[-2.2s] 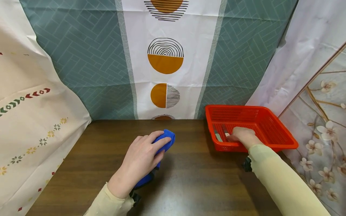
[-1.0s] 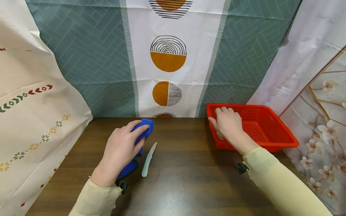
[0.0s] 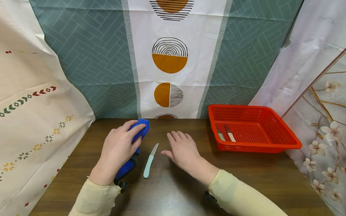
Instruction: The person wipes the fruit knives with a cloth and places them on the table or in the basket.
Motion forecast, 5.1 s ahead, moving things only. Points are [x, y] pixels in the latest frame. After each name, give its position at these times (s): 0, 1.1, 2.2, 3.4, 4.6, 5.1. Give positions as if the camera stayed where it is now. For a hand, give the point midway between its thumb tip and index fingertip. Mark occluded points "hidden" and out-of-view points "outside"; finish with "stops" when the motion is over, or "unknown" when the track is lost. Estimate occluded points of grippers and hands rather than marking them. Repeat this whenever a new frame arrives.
blue cloth: [137, 137] [137, 137] [137, 137] [139, 138] [144, 140] [150, 141]
fruit knife with mint-green handle: [151, 159] [151, 159] [160, 157] [168, 154] [180, 152] [180, 142]
left hand: [141, 132] [141, 132] [141, 132] [143, 134] [148, 136] [154, 139]
right hand: [163, 143] [140, 178] [159, 171] [176, 158] [184, 155] [183, 147]

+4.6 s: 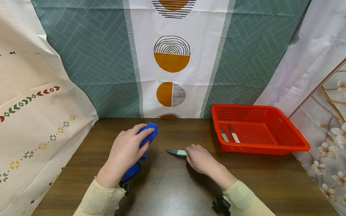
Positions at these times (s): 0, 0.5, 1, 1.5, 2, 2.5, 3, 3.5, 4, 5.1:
blue cloth: [145, 140] [151, 141] [158, 143] [165, 145] [165, 145] [161, 143] [156, 142] [151, 140] [146, 139] [164, 143]
fruit knife with mint-green handle: [181, 153] [181, 143] [180, 140] stops
left hand: [149, 137] [155, 139] [163, 141] [169, 146] [169, 147] [165, 144] [160, 141] [155, 138] [151, 136] [167, 145]
right hand: [186, 156] [185, 148] [184, 145] stops

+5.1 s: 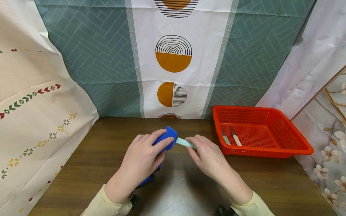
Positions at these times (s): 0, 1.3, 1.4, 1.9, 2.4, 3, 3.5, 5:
blue cloth: [163, 145] [158, 143] [157, 142] [149, 140] [146, 138] [164, 146] [165, 147] [152, 141]
left hand: [167, 146] [161, 143] [160, 142] [153, 138] [151, 136] [167, 148] [169, 149] [155, 140]

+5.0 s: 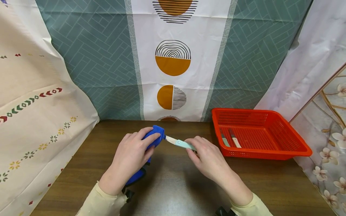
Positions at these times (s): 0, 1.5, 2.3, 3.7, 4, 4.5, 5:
blue cloth: [152, 143] [147, 141] [147, 141] [164, 147] [166, 148] [164, 148] [160, 146]
left hand: [155, 142] [151, 139] [151, 139] [168, 149] [169, 150] [168, 149] [163, 146]

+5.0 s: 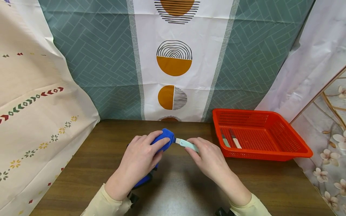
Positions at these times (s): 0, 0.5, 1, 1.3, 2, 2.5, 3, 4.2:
blue cloth: [161, 146] [156, 144] [151, 142] [149, 142] [164, 146] [165, 148] [160, 145] [158, 144]
left hand: [164, 146] [160, 144] [155, 141] [153, 140] [168, 147] [169, 149] [163, 145] [162, 143]

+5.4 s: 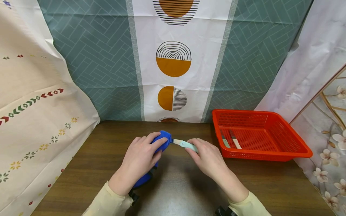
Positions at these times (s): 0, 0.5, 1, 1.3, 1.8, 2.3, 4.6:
blue cloth: [158, 147] [149, 145] [150, 145] [152, 146] [153, 147] [150, 150] [143, 162]
fruit knife with mint-green handle: [183, 144] [184, 143] [186, 139] [197, 133] [218, 128] [245, 125] hidden
left hand: [162, 146] [154, 142] [155, 142] [157, 142] [158, 144] [155, 145] [150, 150]
right hand: [184, 148] [185, 148] [189, 145] [199, 139] [220, 135] [248, 133] unknown

